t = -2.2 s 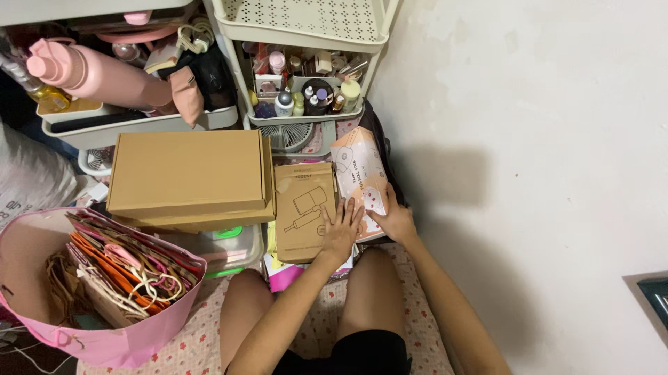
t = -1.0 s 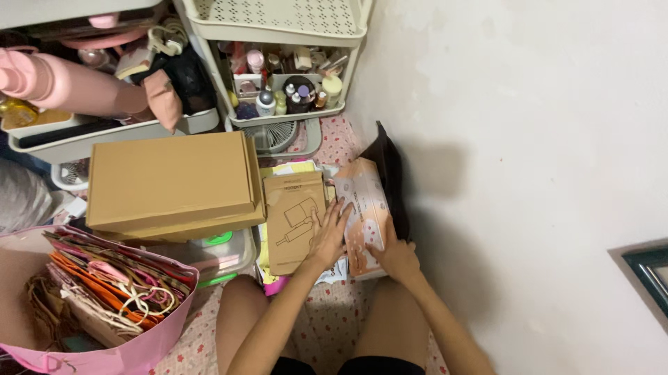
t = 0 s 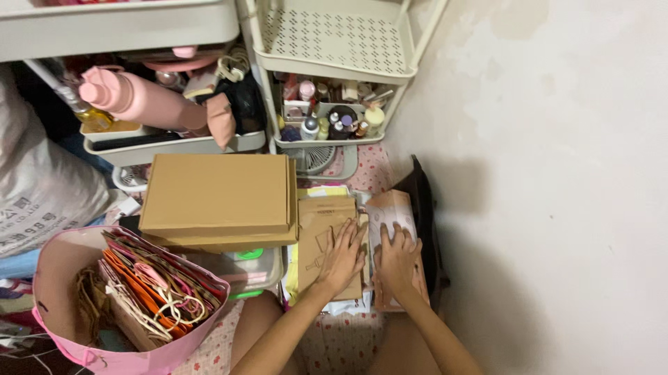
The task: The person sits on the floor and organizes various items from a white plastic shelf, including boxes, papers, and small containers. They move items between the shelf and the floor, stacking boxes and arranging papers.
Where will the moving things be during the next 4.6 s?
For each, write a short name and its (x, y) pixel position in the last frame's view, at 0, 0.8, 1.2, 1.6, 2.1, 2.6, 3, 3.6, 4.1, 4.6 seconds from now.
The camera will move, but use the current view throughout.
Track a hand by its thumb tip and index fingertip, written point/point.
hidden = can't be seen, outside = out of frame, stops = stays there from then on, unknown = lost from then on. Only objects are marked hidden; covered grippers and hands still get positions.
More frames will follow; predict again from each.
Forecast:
left hand: (362, 255)/(362, 225) (355, 250)/(351, 223) (348, 260)/(350, 226) (339, 258)/(346, 228) (329, 249)/(345, 234) (282, 189)/(283, 168) (290, 187)/(288, 166) (335, 150)/(329, 129) (331, 147)/(329, 137) (326, 147)/(329, 133)
right hand: (380, 249)/(385, 225) (371, 249)/(366, 228) (353, 241)/(349, 217) (348, 247)/(348, 219) (350, 239)/(350, 220) (361, 189)/(361, 177) (350, 154)/(356, 137) (353, 150)/(353, 147) (349, 140)/(353, 143) (348, 143)/(347, 145)

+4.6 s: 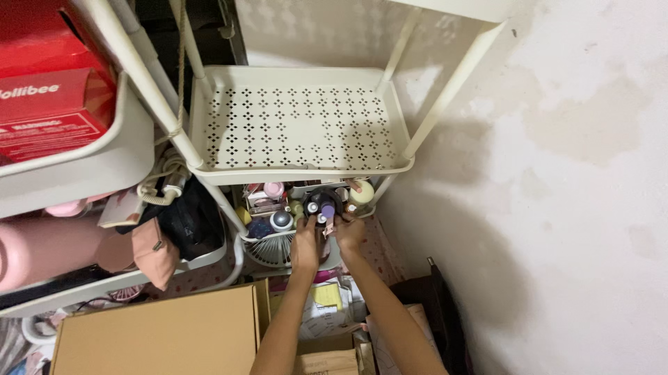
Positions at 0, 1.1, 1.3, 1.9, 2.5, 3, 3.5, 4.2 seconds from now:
black mesh pen cup: (323, 206) (342, 234) (352, 259) (369, 318) (386, 277) (382, 297) (382, 326) (360, 274)
left hand: (310, 233)/(313, 215) (351, 260)/(321, 211) (367, 284)/(335, 233) (389, 345)/(351, 290) (355, 343)/(348, 332) (343, 329)/(336, 326) outside/(333, 362) outside
right hand: (336, 216)/(334, 217) (359, 233)/(363, 231) (370, 245)/(371, 246) (381, 292)/(376, 283) (405, 270)/(403, 261) (404, 286)/(406, 278) (405, 307)/(403, 298) (380, 268)/(376, 267)

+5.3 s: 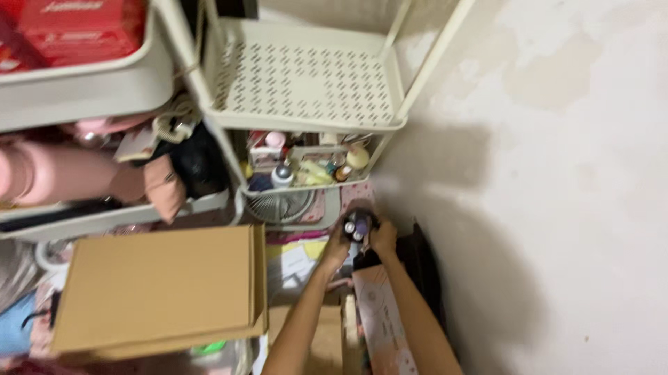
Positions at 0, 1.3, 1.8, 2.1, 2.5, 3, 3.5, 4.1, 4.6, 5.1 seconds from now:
orange and white egg roll stick box: (384, 323) (384, 323) (384, 323) (384, 323) (384, 323) (384, 323) (384, 323) (384, 323) (397, 333) (395, 322)
brown box with hair dryer drawing: (316, 342) (312, 364) (316, 355) (318, 368) (312, 371) (157, 274) (118, 275) (72, 289) stops
black mesh pen cup: (358, 226) (373, 231) stops
left hand: (345, 246)/(343, 218) (295, 369)/(267, 344) (298, 355)/(293, 339) (298, 363)/(288, 340) outside/(265, 335) (112, 272)/(128, 269) (76, 271)/(80, 266) (58, 316)/(39, 293) (389, 342)/(379, 311) (402, 358)/(383, 323)
right hand: (374, 224)/(375, 218) (328, 347)/(358, 317) (331, 343)/(346, 314) (336, 360)/(351, 323) (346, 354)/(343, 332) (199, 266)/(217, 226) (149, 265)/(175, 219) (325, 291)/(333, 267) (403, 329)/(418, 304) (407, 339)/(426, 311)

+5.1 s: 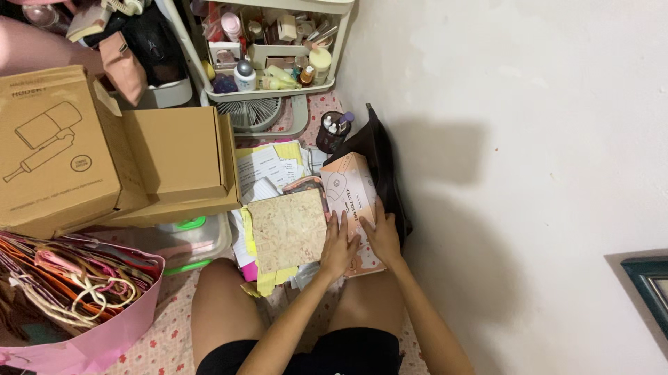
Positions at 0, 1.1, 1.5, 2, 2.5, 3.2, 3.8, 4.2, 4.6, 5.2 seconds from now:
orange and white egg roll stick box: (355, 213) (207, 152) (171, 156) (161, 152) (166, 150) (154, 156) stops
beige patterned notebook: (288, 229) (288, 229) (288, 229) (288, 229) (288, 229) (288, 229) (302, 274) (297, 276) (309, 228) (300, 202)
left hand: (360, 236)/(343, 211) (183, 201)/(177, 184) (169, 219)/(143, 218) (151, 220)/(122, 216) (146, 219)/(114, 214) (164, 228)/(102, 227) (286, 249)/(284, 222) (283, 254)/(285, 232) (282, 283)/(271, 278) (295, 273)/(298, 274)
right hand: (362, 219)/(379, 196) (234, 148)/(238, 131) (201, 150)/(207, 135) (191, 153)/(203, 131) (196, 155)/(210, 134) (221, 153)/(223, 141) (322, 239)/(320, 237) (315, 266)/(317, 257) (343, 226)/(344, 227) (332, 207)/(333, 209)

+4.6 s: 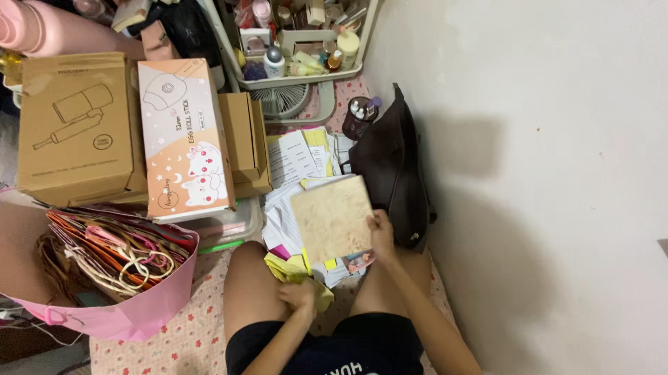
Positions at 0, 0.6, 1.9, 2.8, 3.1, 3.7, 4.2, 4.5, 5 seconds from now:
beige patterned notebook: (333, 218) (324, 192) (285, 190) (297, 202) stops
pink clear pencil case: (358, 259) (358, 259) (358, 259) (350, 229) (346, 229) (358, 252) stops
dark brown handbag: (391, 175) (391, 175) (391, 175) (391, 175) (391, 175) (392, 167) (386, 169) (384, 166) (428, 211)
yellow sticky notes: (292, 273) (289, 269) (298, 288) stops
left hand: (306, 271)/(295, 266) (319, 262)/(321, 263) (295, 240)/(292, 207) (309, 233)/(325, 201) (310, 230)/(327, 203) (373, 214)/(382, 179) (387, 206)/(400, 198) (393, 179)/(402, 171) (365, 162)/(343, 127)
right hand: (367, 217)/(367, 217) (356, 197)/(356, 199) (311, 200)/(319, 180) (331, 225)/(339, 195) (344, 240)/(359, 208) (390, 223)/(410, 193) (408, 218)/(411, 201) (413, 194)/(411, 180) (502, 223)/(499, 204)

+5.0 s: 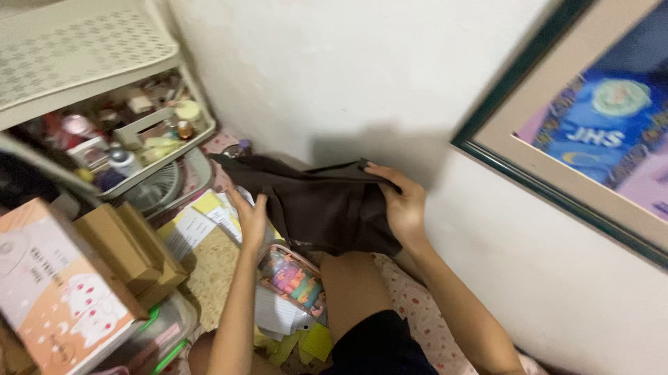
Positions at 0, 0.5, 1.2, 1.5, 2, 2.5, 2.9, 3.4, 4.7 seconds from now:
beige patterned notebook: (211, 273) (211, 273) (211, 273) (211, 273) (211, 273) (211, 273) (211, 273) (213, 261) (238, 253)
pink clear pencil case: (293, 281) (293, 281) (293, 281) (293, 281) (293, 281) (286, 263) (284, 262) (293, 256) (212, 259)
dark brown handbag: (322, 206) (429, 263) (511, 333) (483, 314) (435, 282) (435, 282) (435, 282) (435, 282) hidden
left hand: (263, 193)/(226, 176) (375, 221)/(357, 194) (454, 289)/(443, 277) (447, 290)/(445, 273) (322, 235)/(323, 224) (266, 282)/(237, 246) (252, 298)/(253, 261) (238, 285)/(237, 253) (254, 317)/(241, 314)
right hand: (379, 182)/(368, 170) (511, 281)/(509, 267) (598, 361)/(594, 348) (542, 307)/(542, 296) (341, 243)/(329, 226) (293, 292)/(286, 247) (286, 293)/(282, 241) (283, 270)/(303, 218) (260, 243)/(245, 233)

